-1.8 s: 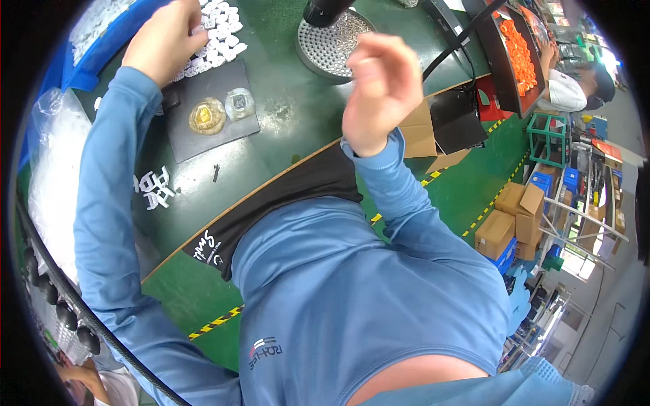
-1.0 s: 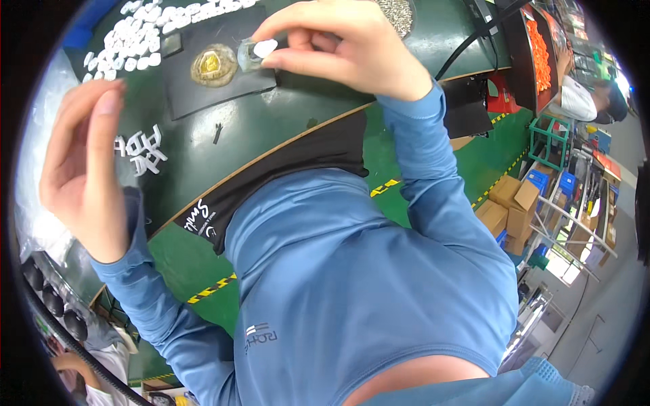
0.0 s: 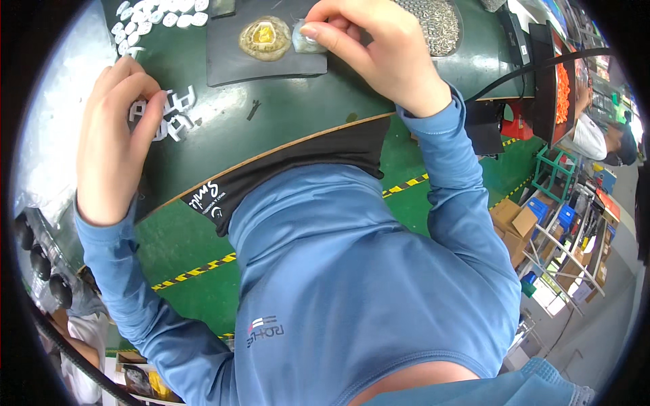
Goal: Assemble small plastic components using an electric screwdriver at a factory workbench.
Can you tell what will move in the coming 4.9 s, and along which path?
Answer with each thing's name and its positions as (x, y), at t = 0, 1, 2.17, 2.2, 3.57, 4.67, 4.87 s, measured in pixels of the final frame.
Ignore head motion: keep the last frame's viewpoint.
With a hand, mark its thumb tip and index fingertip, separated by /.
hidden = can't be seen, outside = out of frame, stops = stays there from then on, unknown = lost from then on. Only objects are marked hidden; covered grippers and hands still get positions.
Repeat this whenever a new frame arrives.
black electric screwdriver: hidden hidden hidden hidden hidden (457, 33) (387, 11)
small white plastic cap: (310, 36) (328, 31) (312, 35) stops
white plastic bracket clip: hidden (332, 71) (311, 30) (312, 31) (302, 29) stops
left hand: (154, 93)/(148, 91) (314, 79)/(325, 75) outside outside (296, 41)/(303, 16) (301, 46)/(311, 18) (301, 48)/(307, 19)
right hand: (314, 28)/(319, 16) (314, 95)/(327, 68) (304, 58)/(312, 28) (304, 59)/(312, 29) unknown

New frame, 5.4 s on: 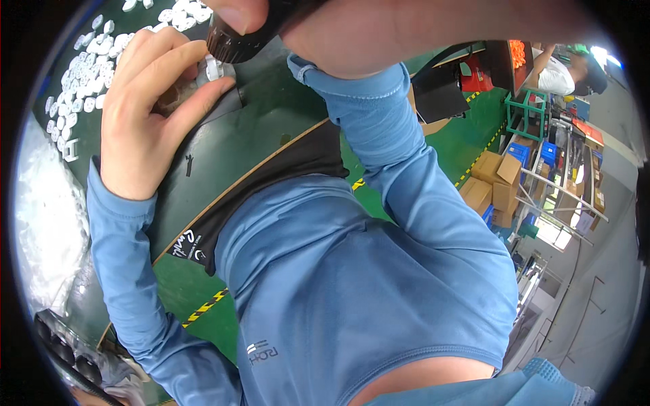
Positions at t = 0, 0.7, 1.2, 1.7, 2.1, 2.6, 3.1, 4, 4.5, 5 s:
black electric screwdriver: (249, 30) (261, 25) outside outside (380, 3) outside (239, 19) outside (511, 6) (474, 6)
round perforated screw tray: (338, 9) (338, 9) (338, 9) (338, 9) (338, 9) (338, 9) (338, 9) (338, 9) (338, 9) (351, 2)
small white plastic cap: (214, 70) (224, 66) (227, 63) (214, 74) (205, 77) (211, 73) (220, 64) (219, 73) hidden hidden
white plastic bracket clip: (212, 67) (224, 63) (225, 60) (213, 69) (202, 73) (209, 69) (220, 62) (219, 71) hidden hidden
left hand: (215, 83)/(203, 52) (219, 77)/(203, 57) (227, 76)/(221, 44) (215, 89)/(208, 56) (208, 92)/(200, 59) (214, 85)/(205, 55) (223, 77)/(202, 53) (237, 80)/(220, 52) unknown

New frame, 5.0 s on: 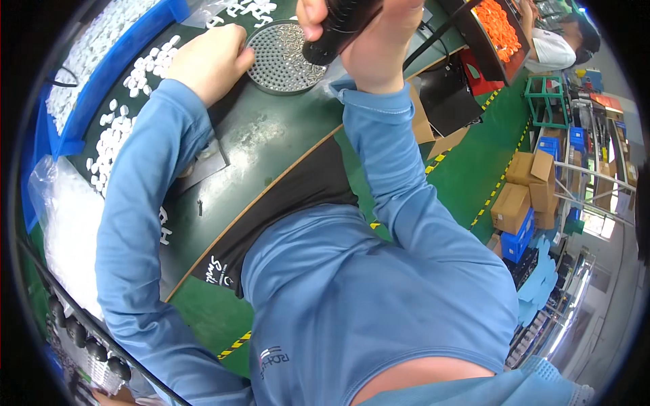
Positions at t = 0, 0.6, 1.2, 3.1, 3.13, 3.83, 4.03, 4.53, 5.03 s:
black electric screwdriver: (340, 25) (298, 22) (294, 15) hidden hidden hidden hidden hidden hidden
round perforated screw tray: (285, 58) (231, 77) stops
small white plastic cap: hidden hidden hidden (207, 136) (207, 136) (203, 138) (200, 141) (193, 148) (193, 145)
white plastic bracket clip: hidden hidden hidden (108, 130) (108, 130) (130, 137) (134, 141) (177, 126) (192, 142)
left hand: (253, 48)/(232, 51) (189, 42)/(189, 33) (216, 30)/(224, 18) (99, 137)/(119, 103) (100, 138)/(119, 103) (116, 141)/(137, 118) (122, 143)/(144, 121) (140, 138)/(155, 116) (130, 139)/(145, 121)
right hand: outside outside outside (192, 129)/(219, 117) (192, 129)/(218, 118) (203, 128)/(217, 120) (200, 137)/(210, 126) (186, 144)/(174, 116) (205, 145)/(191, 130)

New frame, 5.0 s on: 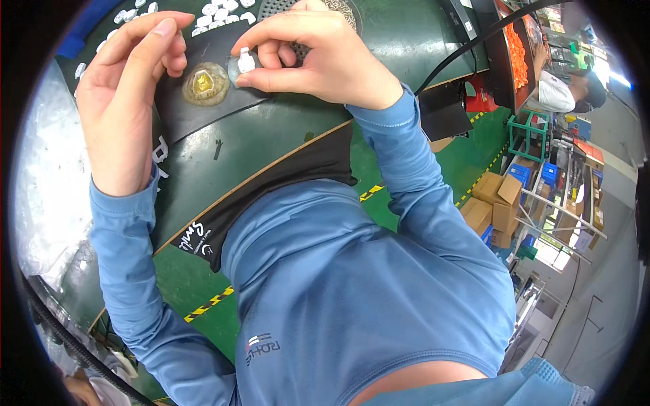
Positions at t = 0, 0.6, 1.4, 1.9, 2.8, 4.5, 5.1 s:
black electric screwdriver: hidden hidden hidden outside (318, 18) (310, 16) hidden
left hand: (162, 29)/(187, 18) (178, 39)/(193, 32) (187, 48)/(192, 39) (222, 55)/(216, 45) (247, 82)/(246, 45) (247, 78)/(244, 49) (239, 74)/(241, 44)
right hand: (249, 72)/(244, 47) outside unknown

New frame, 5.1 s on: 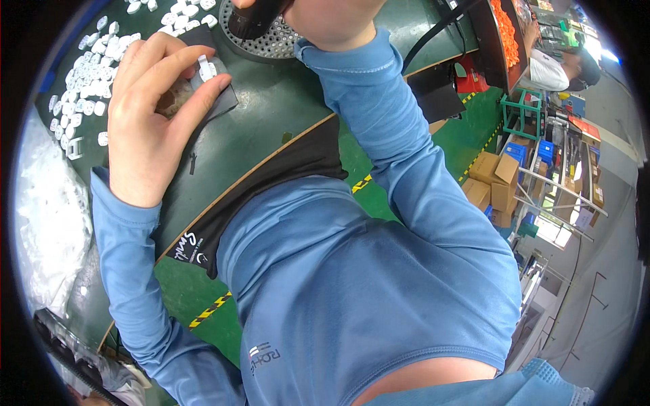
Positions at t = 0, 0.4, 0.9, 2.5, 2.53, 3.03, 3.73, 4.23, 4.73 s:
small white plastic cap: (207, 71) (210, 71) (218, 69) (164, 16) (165, 15) hidden hidden hidden hidden
white plastic bracket clip: (205, 67) (209, 67) (216, 67) (167, 12) (167, 11) hidden hidden hidden hidden
left hand: (208, 80)/(205, 49) (211, 78)/(207, 50) (225, 72)/(189, 69) (155, 38)/(163, 18) (151, 34)/(166, 21) unknown

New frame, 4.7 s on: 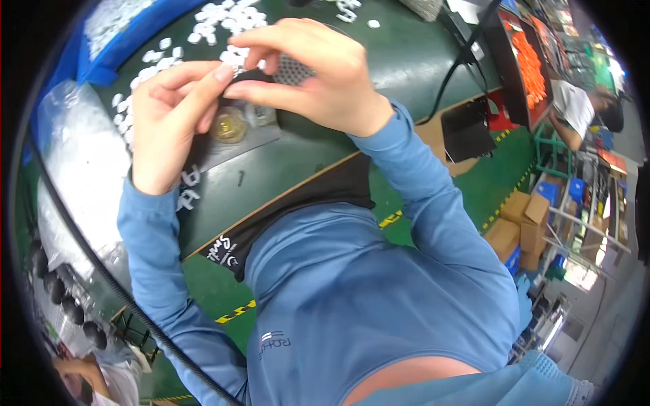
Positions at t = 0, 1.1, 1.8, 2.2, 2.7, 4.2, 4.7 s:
black electric screwdriver: hidden hidden hidden hidden outside hidden (333, 69)
small white plastic cap: (230, 69) (269, 110) (264, 110) (269, 108) hidden (264, 107) (262, 111)
white plastic bracket clip: hidden hidden (164, 187) (175, 160) (310, 145) (263, 104) (260, 108)
left hand: (224, 73)/(230, 72) (110, 67)/(114, 55) (176, 192)/(164, 190) (190, 169)/(173, 166) (294, 139)/(316, 140) (262, 118)/(257, 92) (264, 117)/(256, 95)
right hand: (238, 96)/(236, 53) (271, 126)/(271, 105) (262, 110)/(267, 100) (268, 103)/(267, 90) (312, 174)/(284, 103) outside outside

